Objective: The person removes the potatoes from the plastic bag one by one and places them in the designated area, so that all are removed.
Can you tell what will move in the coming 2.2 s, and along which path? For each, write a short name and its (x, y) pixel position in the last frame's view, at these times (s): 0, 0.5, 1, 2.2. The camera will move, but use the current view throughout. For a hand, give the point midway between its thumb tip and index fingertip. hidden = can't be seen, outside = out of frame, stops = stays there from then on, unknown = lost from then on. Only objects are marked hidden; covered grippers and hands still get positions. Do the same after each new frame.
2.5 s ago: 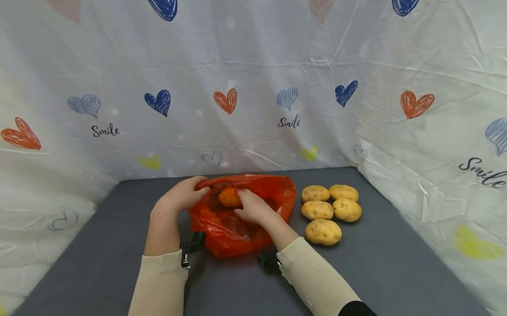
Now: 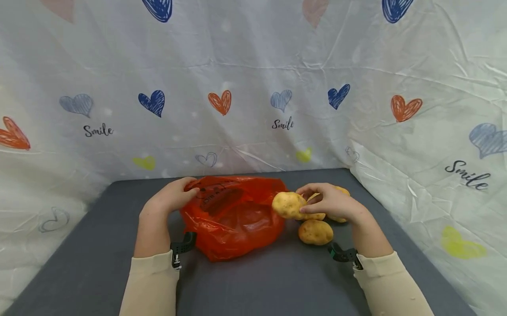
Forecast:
yellow potato: (289, 205) (330, 209) (348, 222) (347, 229)
right hand: (297, 205) (337, 205) (356, 219) (354, 224)

